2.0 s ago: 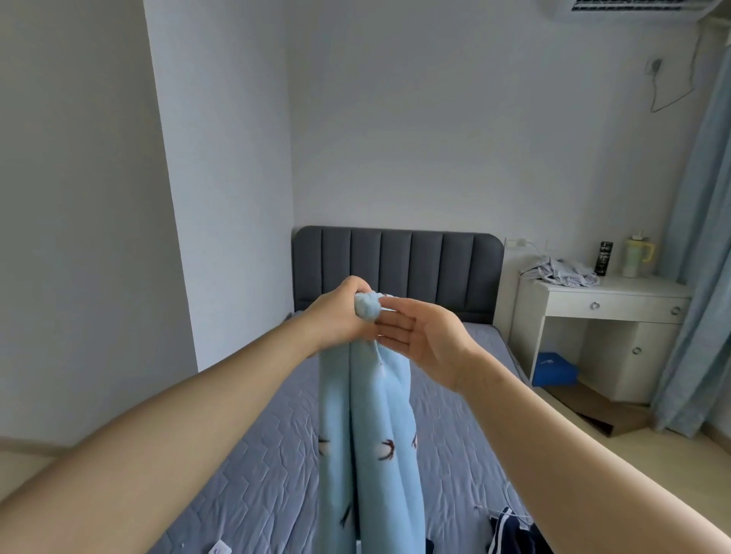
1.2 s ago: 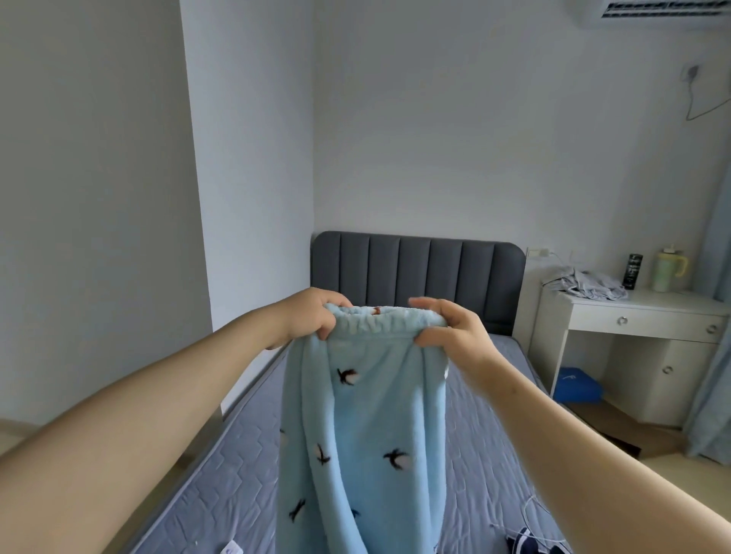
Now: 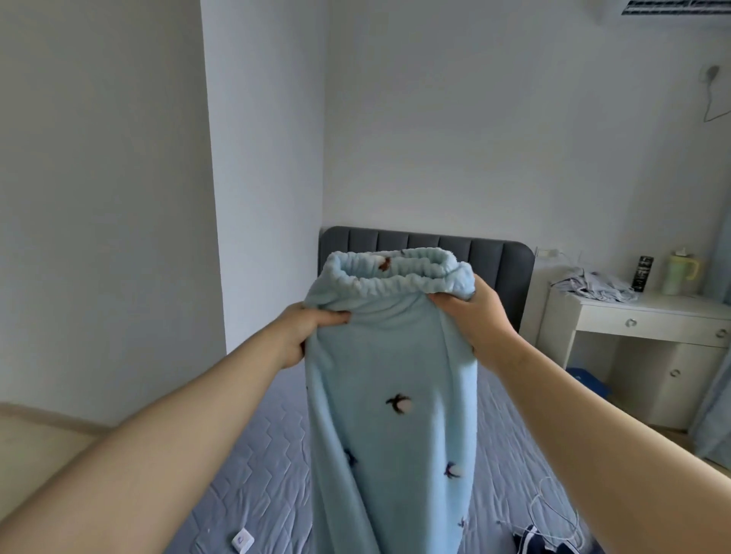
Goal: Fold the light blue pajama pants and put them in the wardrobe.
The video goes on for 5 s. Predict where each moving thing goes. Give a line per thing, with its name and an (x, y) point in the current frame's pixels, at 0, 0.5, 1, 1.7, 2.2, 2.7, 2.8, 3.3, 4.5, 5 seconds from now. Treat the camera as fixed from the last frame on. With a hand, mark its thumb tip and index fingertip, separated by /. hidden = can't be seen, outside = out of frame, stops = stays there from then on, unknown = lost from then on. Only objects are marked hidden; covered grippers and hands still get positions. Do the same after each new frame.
light blue patterned pajama pants: (392, 400) (384, 352) (380, 330) (389, 323) (436, 300) (410, 322) (392, 335) (337, 421) outside outside
left hand: (352, 319)/(348, 310) (359, 213)/(361, 217) (328, 103)/(309, 120) (282, 77)/(302, 104) outside (308, 17)/(305, 39) (317, 120)/(315, 140) (339, 342)/(324, 334) outside outside
right hand: (425, 285)/(433, 274) (421, 262)/(426, 260) (506, 95)/(501, 114) (551, 82)/(512, 53) outside (592, 43)/(592, 14) (512, 145)/(502, 128) (374, 349)/(390, 325) outside outside

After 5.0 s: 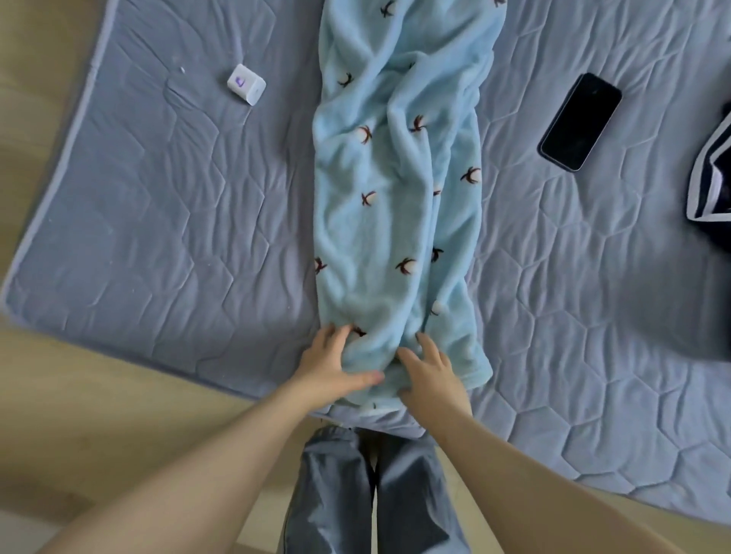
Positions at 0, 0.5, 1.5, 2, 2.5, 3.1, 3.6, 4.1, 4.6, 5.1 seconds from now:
light blue patterned pajama pants: (397, 171) (400, 167) (411, 179) (409, 199) (414, 203) (436, 220) (450, 500) (463, 260) (452, 45) (431, 94)
left hand: (383, 370)/(354, 321) (390, 401)/(366, 356) (403, 425)/(370, 367) (373, 388)/(363, 372) (369, 409)/(363, 402) (351, 483)/(352, 475) outside (276, 398)/(310, 453) outside (398, 171)/(363, 132)
right hand: (405, 381)/(395, 346) (472, 394)/(477, 366) (430, 374)/(444, 347) (444, 360)/(448, 363) (427, 393)/(441, 389) (455, 488)/(451, 461) outside (561, 489)/(559, 497) outside (448, 184)/(483, 173)

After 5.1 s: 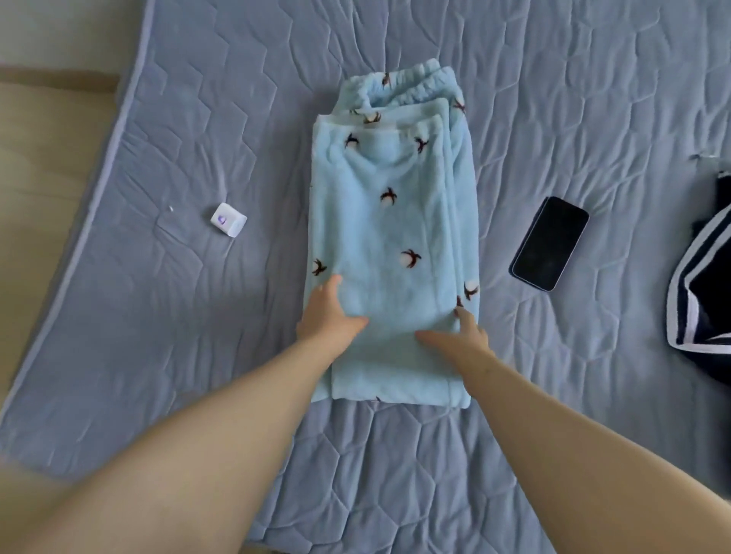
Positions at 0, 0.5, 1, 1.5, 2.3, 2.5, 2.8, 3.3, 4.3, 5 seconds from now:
light blue patterned pajama pants: (394, 246) (384, 265) (356, 381) (353, 375) (349, 355) (347, 366) (340, 371) (355, 376) (364, 344) (325, 449)
left hand: (367, 314)/(334, 272) (343, 351)/(328, 344) (305, 459)/(283, 434) (344, 229)/(330, 198) (359, 246)/(357, 214) (331, 277)/(294, 238) (323, 263)/(311, 255) (328, 321)/(342, 272) (265, 507)/(306, 479) (252, 483)/(272, 457)
right hand: (416, 327)/(455, 303) (412, 364)/(441, 334) (369, 489)/(398, 467) (426, 255)/(423, 222) (399, 263)/(424, 232) (386, 301)/(436, 273) (400, 296)/(410, 285) (421, 333)/(419, 300) (366, 543)/(361, 486) (374, 506)/(363, 475)

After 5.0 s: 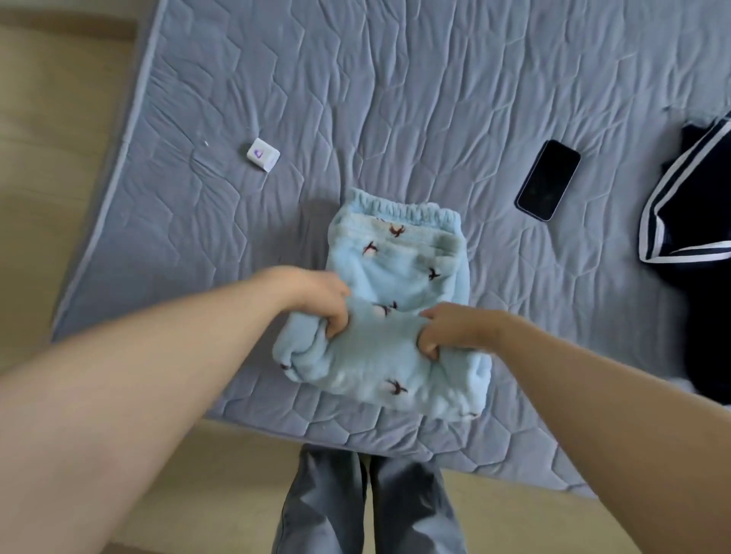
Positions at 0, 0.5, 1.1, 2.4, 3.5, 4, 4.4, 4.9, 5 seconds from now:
light blue patterned pajama pants: (388, 314) (389, 276) (394, 261) outside hidden hidden hidden hidden hidden
left hand: (332, 338)/(337, 331) (365, 196)/(380, 173) (376, 230)/(332, 193) unknown
right hand: (428, 356)/(412, 344) (411, 245)/(408, 208) (420, 239)/(454, 212) outside unknown

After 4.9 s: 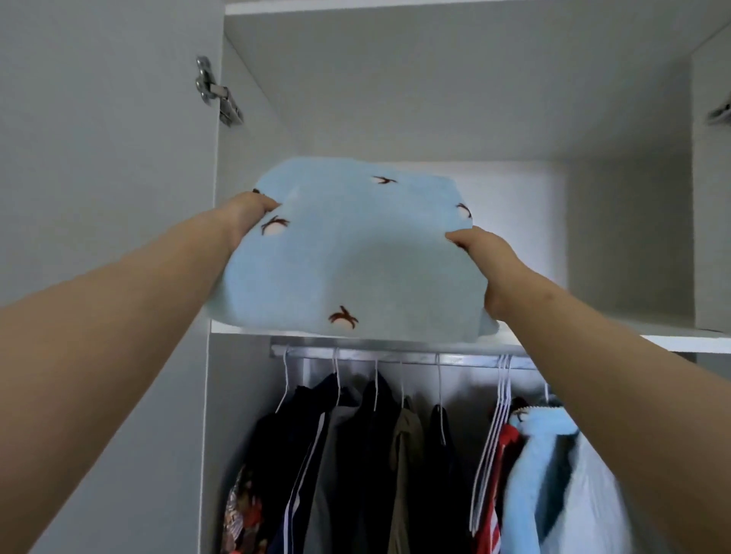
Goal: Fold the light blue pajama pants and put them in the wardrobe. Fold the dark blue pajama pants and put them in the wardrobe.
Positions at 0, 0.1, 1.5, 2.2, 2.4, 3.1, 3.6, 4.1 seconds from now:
light blue patterned pajama pants: (356, 251) (349, 242) (326, 289) (294, 287) (294, 287) hidden hidden hidden
left hand: (281, 213)/(291, 213) (283, 209)/(294, 208) (310, 257)/(306, 270) (351, 306)/(363, 307) (394, 411)/(406, 411) unknown
right hand: (446, 240)/(443, 236) (426, 234)/(419, 227) (353, 263)/(355, 269) (400, 305)/(395, 302) (485, 438)/(475, 434) unknown

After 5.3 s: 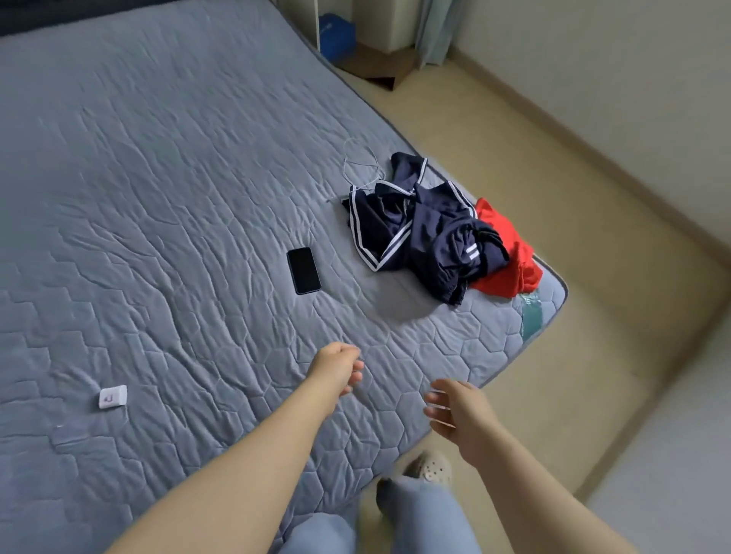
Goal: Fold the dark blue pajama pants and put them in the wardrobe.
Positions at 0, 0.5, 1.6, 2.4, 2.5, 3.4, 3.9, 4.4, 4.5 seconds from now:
dark blue pajama pants with white stripes: (455, 246) (455, 246) (400, 271) (312, 377) (324, 358) (349, 342) (323, 335) (208, 374) (225, 367)
left hand: (353, 351)/(360, 354) (426, 280)/(431, 278) (370, 256)/(376, 255) (189, 327)/(165, 290) (222, 330)/(233, 281) (260, 264)/(262, 283) (158, 246)/(185, 261) outside outside
right hand: (434, 389)/(431, 388) (483, 285)/(482, 283) (416, 275)/(409, 244) (273, 374)/(268, 363) (295, 350)/(290, 339) (304, 305)/(297, 266) (302, 311)/(297, 302) (141, 326)/(116, 312) (186, 297)/(158, 299)

